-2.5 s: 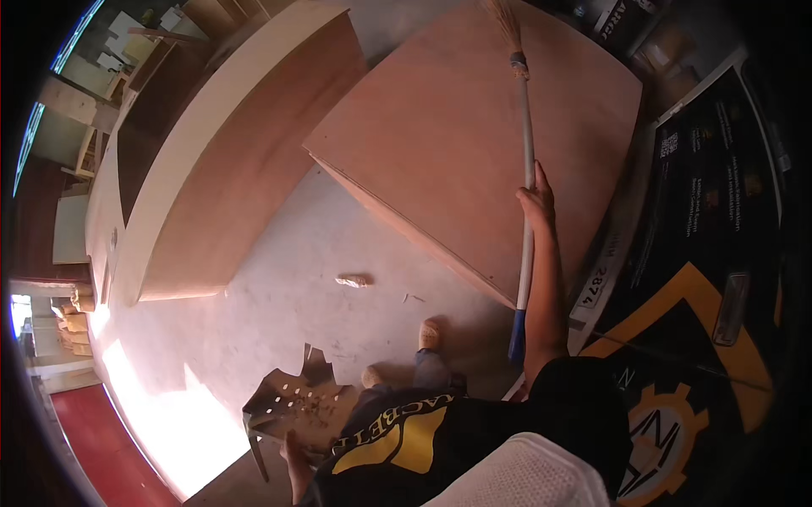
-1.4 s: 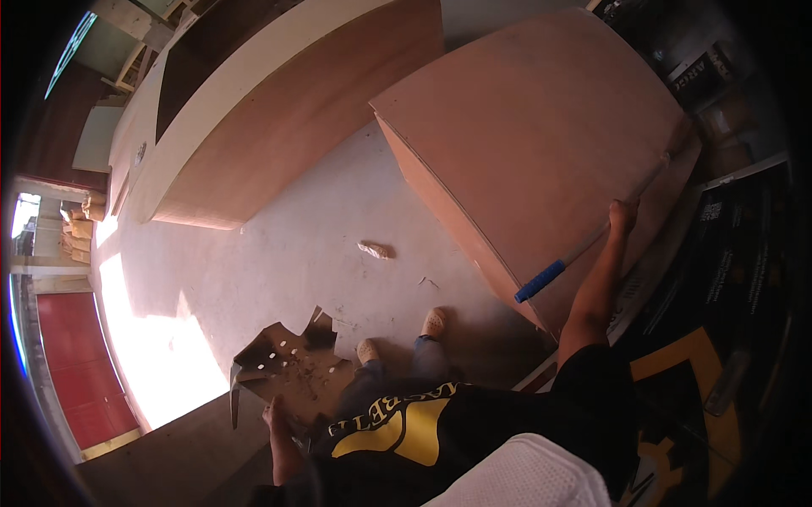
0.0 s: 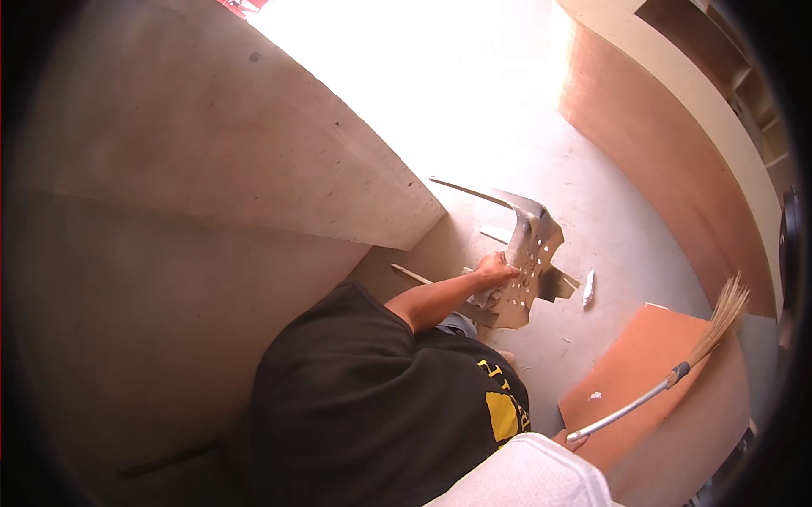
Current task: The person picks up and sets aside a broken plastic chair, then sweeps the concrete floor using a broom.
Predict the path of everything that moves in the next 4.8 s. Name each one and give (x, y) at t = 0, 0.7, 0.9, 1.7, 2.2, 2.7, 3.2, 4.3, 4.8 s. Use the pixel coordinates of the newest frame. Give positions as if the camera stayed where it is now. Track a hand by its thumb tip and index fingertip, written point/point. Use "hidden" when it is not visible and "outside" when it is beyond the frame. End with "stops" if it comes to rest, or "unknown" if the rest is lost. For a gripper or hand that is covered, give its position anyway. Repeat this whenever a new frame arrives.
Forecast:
straw broom with silver handle and blue grip: (647, 397) (627, 402) (611, 372) outside (582, 439) (528, 415) (441, 431) (468, 431) (449, 451)
broken plastic chair: (527, 260) (529, 254) (527, 254) (517, 259) (518, 259) (563, 245) (702, 452) hidden hidden
crumpled white rag: (482, 297) (479, 296) (477, 295) (464, 276) (453, 269) (500, 245) (712, 364) (682, 429) (519, 405)
left hand: (515, 272)/(503, 267) (513, 276)/(499, 271) (511, 274)/(497, 270) (500, 261)/(493, 256) (501, 258)/(490, 248) (543, 248)/(536, 231) (724, 404)/(731, 390) (686, 460)/(689, 452) (475, 437)/(477, 438)
right hand: (565, 434)/(588, 434) (570, 427)/(563, 430) (563, 417)/(556, 428) outside (542, 441)/(554, 448) (495, 434)/(501, 434) (416, 436)/(423, 440) (439, 431)/(439, 432) (428, 482)/(430, 489)

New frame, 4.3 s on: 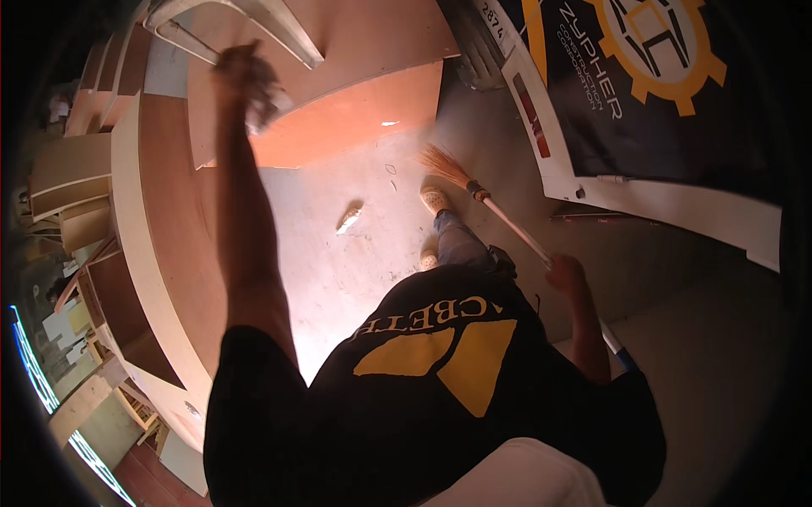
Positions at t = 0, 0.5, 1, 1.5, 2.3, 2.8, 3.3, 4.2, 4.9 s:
straw broom with silver handle and blue grip: (530, 241) (558, 271) (617, 309) (603, 323) (596, 359) (603, 372) (575, 353) (496, 299) (390, 232)
broken plastic chair: (235, 15) hidden hidden hidden hidden hidden hidden outside outside
crumpled white rag: (264, 108) (465, 260) (560, 284) (519, 293) (536, 307) (545, 329) (519, 328) (459, 323) (432, 248)
left hand: (261, 50)/(257, 55) (526, 263)/(525, 257) (596, 291)/(602, 279) (568, 286)/(575, 277) (582, 330)/(582, 315) (587, 350)/(590, 338) (539, 314)/(543, 306) (503, 280)/(491, 276) (408, 211)/(402, 211)
right hand: (552, 272)/(554, 265) (588, 336)/(595, 327) (649, 420)/(651, 416) (643, 429)/(643, 421) (625, 491)/(621, 485) (629, 484)/(628, 483) (617, 428)/(620, 428) unknown

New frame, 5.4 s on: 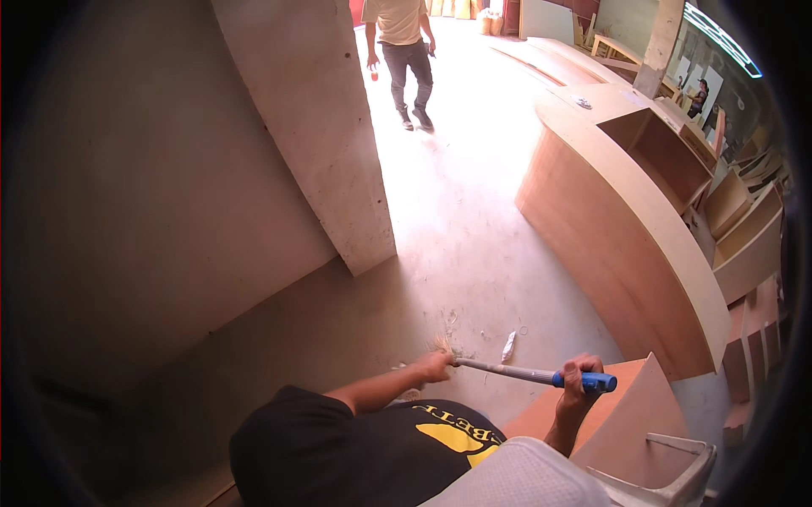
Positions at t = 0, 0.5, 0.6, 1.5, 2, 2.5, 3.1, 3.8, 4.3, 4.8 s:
straw broom with silver handle and blue grip: (507, 370) (587, 355) (613, 353) (655, 324) (676, 315) (672, 344) (654, 359) (664, 315) (664, 311) (653, 303)
crumpled white rag: (406, 380) (454, 367) (466, 363) (621, 292) (698, 276) (728, 322) (613, 353) (591, 332) (589, 331) (574, 354)
left hand: (444, 376)/(448, 364) (350, 426)/(348, 424) (355, 431)/(351, 429) (635, 302)/(644, 312) (704, 274)/(706, 286) (733, 335)/(733, 348) (651, 340)/(648, 338) (624, 305)/(619, 303) (622, 308)/(618, 305) (601, 315)/(596, 312)
right hand: (565, 361)/(571, 372) (664, 345)/(655, 358) (695, 351)/(681, 359) (708, 334)/(698, 347) (691, 317)/(686, 330) (682, 342)/(678, 356) (688, 351)/(683, 362) (680, 289)/(681, 303) (676, 286)/(679, 299) (659, 265)/(663, 274)

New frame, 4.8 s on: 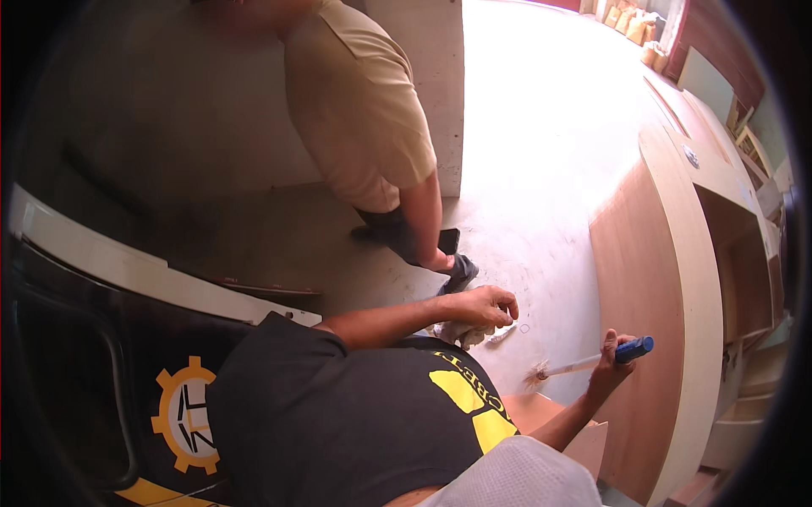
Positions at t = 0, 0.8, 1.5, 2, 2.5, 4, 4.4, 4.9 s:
straw broom with silver handle and blue grip: (581, 365) (442, 274) (355, 256) (350, 227) (368, 228) (358, 120) (366, 136) (380, 164)
crumpled white rag: (462, 333) (417, 308) (333, 281) (327, 265) (362, 259) (349, 163) (349, 172) (360, 200)
left hand: (511, 321)/(514, 319) (451, 302)/(464, 279) (371, 269)/(372, 264) (373, 244)/(373, 236) (406, 245)/(407, 239) (381, 158)/(382, 154) (385, 165)/(387, 162) (396, 191)/(398, 188)
right hand: (615, 333)/(615, 347) (537, 265)/(561, 279) (338, 260)/(343, 250) (301, 243)/(328, 234) (301, 231)/(314, 219) (316, 83)/(326, 74) (329, 111)/(338, 105) (351, 135)/(358, 135)

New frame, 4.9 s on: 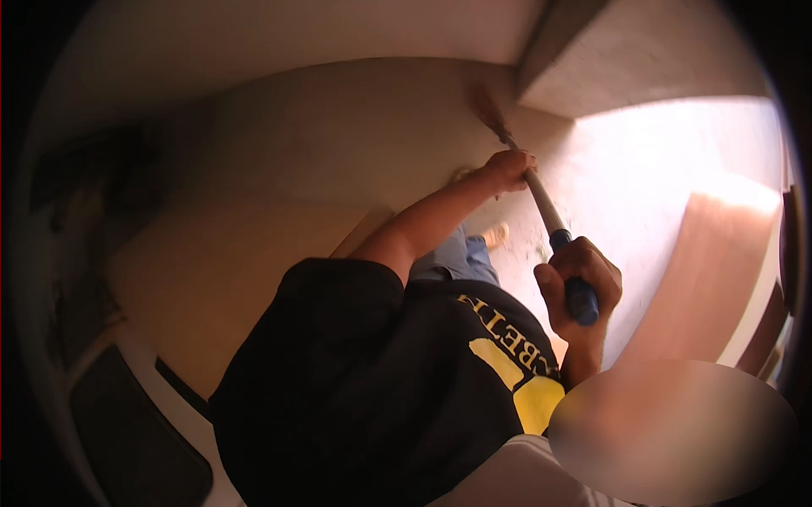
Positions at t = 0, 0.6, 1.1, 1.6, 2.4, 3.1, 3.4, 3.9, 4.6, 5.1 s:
straw broom with silver handle and blue grip: (538, 194) (588, 275) (593, 370) (433, 407) (378, 323) (411, 295) (383, 286) (367, 247) (356, 247) (424, 185)
crumpled white rag: (464, 175) (507, 199) (573, 253) (497, 342) (455, 287) (494, 234) (440, 238) (461, 216) (439, 211) (506, 145)
left hand: (527, 175)/(531, 170) (554, 230)/(560, 224) (572, 306)/(581, 297) (452, 374)/(458, 375) (395, 308)/(402, 314) (424, 262)/(435, 263) (394, 256)/(394, 263) (396, 228)/(395, 236) (381, 231)/(388, 237) (458, 170)/(460, 177)
right hand: (543, 263)/(561, 276) (608, 390)/(614, 395) (562, 497)/(564, 476) unknown

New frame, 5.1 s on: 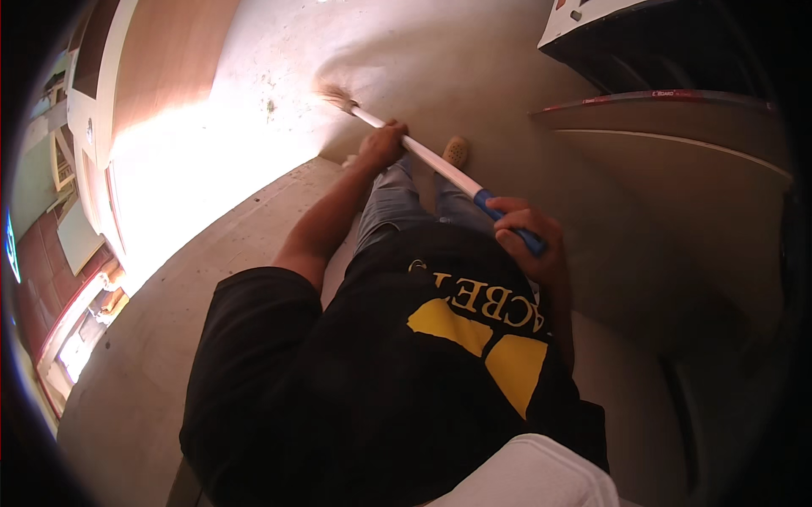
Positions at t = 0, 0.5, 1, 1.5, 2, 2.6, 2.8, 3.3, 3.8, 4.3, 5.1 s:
straw broom with silver handle and blue grip: (431, 158) (529, 159) (550, 53) outside outside outside outside hidden outside outside outside
crumpled white rag: (351, 162) (455, 129) (455, 52) (319, 43) (318, 30) outside outside outside (223, 4) outside (239, 11)
left hand: (409, 146)/(410, 138) (511, 135)/(520, 124) (515, 48)/(521, 36) (381, 4)/outside outside outside outside outside outside outside outside
right hand: (508, 239)/(510, 233) (521, 279)/(538, 279) (613, 210)/(627, 205) outside outside unknown

